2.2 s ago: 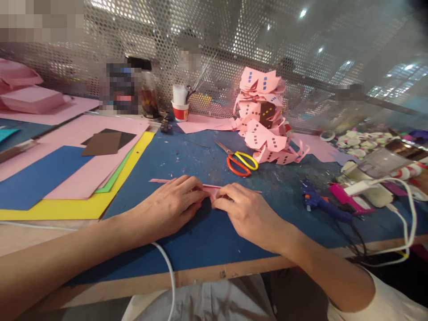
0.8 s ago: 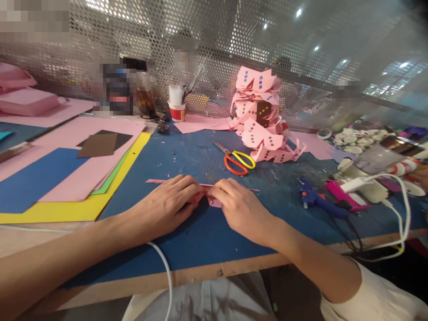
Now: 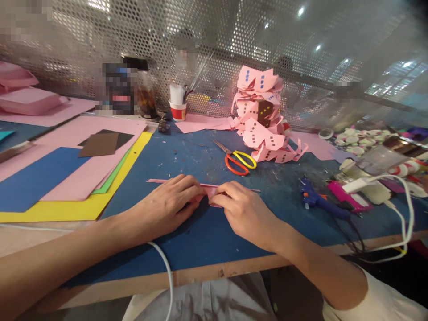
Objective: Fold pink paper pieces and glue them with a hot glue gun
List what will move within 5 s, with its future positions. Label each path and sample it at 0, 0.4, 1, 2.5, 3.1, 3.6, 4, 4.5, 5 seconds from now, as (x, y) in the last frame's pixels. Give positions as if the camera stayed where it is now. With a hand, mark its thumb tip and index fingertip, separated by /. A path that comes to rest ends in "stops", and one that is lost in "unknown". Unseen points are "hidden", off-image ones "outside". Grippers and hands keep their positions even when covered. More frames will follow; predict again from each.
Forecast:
left hand: (198, 200)/(207, 200) (197, 200)/(206, 200) (197, 200)/(199, 206) (198, 200)/(198, 204) (195, 188)/(195, 190) (194, 186)/(197, 186) (196, 191)/(200, 191) (198, 192)/(202, 193) (195, 174)/(199, 178)
right hand: (225, 203)/(210, 205) (228, 202)/(215, 201) (226, 202)/(216, 208) (224, 199)/(211, 201) (227, 190)/(225, 189) (227, 187)/(226, 190) (224, 189)/(224, 191) (224, 191)/(222, 192) (233, 178)/(230, 175)

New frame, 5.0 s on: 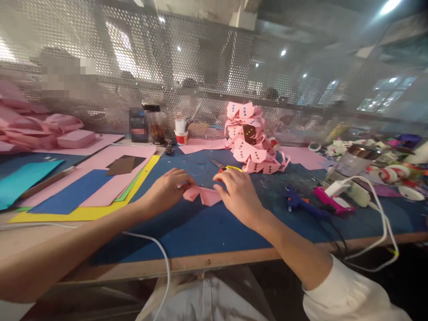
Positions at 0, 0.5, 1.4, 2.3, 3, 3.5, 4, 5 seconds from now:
folded pink paper piece: (201, 193) (174, 187) (190, 208) (205, 156) (206, 189) (206, 203) (202, 207) (201, 208)
left hand: (190, 183)/(194, 186) (184, 170)/(186, 173) (197, 196)/(199, 199) (191, 167)/(192, 166) (214, 171)/(211, 176) (214, 178)/(210, 183) (211, 179)/(207, 185) (209, 180)/(204, 186)
right hand: (219, 184)/(216, 182) (221, 165)/(220, 162) (210, 180)/(208, 184) (225, 164)/(221, 165) (220, 158)/(221, 166) (214, 171)/(213, 175) (213, 172)/(209, 177) (207, 178)/(208, 179)

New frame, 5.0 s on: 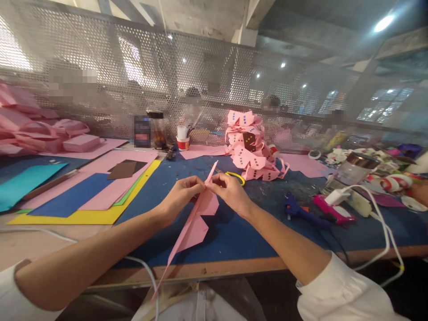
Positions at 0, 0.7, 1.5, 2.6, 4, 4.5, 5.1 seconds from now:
folded pink paper piece: (199, 214) (199, 215) (208, 216) stops
left hand: (208, 186)/(203, 192) (207, 185)/(205, 191) (204, 184)/(206, 187) (211, 187)/(207, 180) (216, 197)/(211, 205) (213, 198)/(209, 206) (212, 198)/(209, 206)
right hand: (206, 184)/(207, 185) (209, 185)/(207, 186) (211, 185)/(206, 185) (211, 181)/(213, 187) (211, 181)/(215, 189) (210, 183)/(216, 191) (209, 183)/(217, 192)

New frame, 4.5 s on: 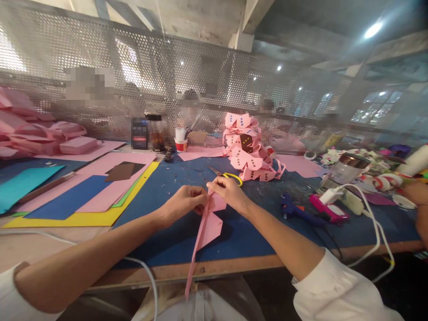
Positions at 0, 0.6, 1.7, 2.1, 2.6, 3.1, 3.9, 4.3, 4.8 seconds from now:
right hand: (208, 184)/(214, 192) (207, 184)/(215, 192) (209, 182)/(215, 192) (210, 182)/(215, 192) (212, 178)/(222, 190) (212, 178)/(223, 189) (208, 187)/(215, 196) (211, 182)/(217, 191) (213, 178)/(219, 189)

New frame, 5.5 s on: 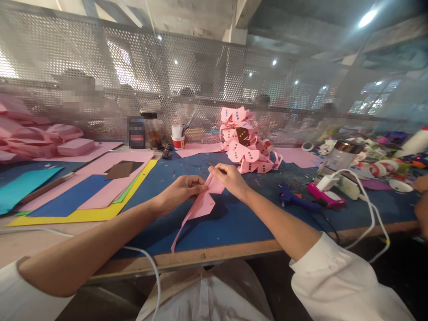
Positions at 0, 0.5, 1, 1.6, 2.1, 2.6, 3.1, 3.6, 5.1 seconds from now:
folded pink paper piece: (205, 196) (206, 195) (206, 193) (207, 191) (206, 183) (208, 177) (201, 168) (199, 166) (199, 162)
left hand: (210, 188)/(208, 192) (210, 187)/(206, 193) (209, 187)/(206, 192) (209, 185)/(207, 192) (207, 180)/(207, 185) (208, 184)/(206, 186) (203, 175)/(201, 177) stops
right hand: (211, 168)/(216, 178) (215, 163)/(222, 176) (215, 164)/(223, 176) (215, 164)/(219, 173) (208, 171)/(212, 179) (212, 167)/(217, 175) (205, 175)/(207, 176) (209, 179)/(201, 176) (202, 182)/(201, 180)

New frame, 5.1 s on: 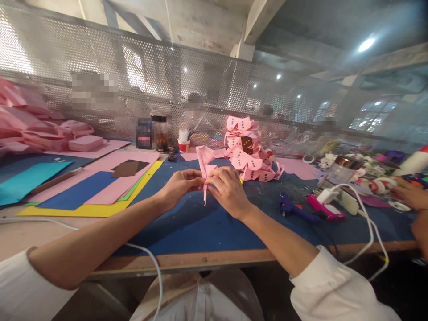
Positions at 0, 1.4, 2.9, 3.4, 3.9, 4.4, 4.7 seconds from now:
right hand: (207, 186)/(206, 184) (210, 183)/(212, 182) (204, 183)/(204, 188) (204, 185)/(204, 190) stops

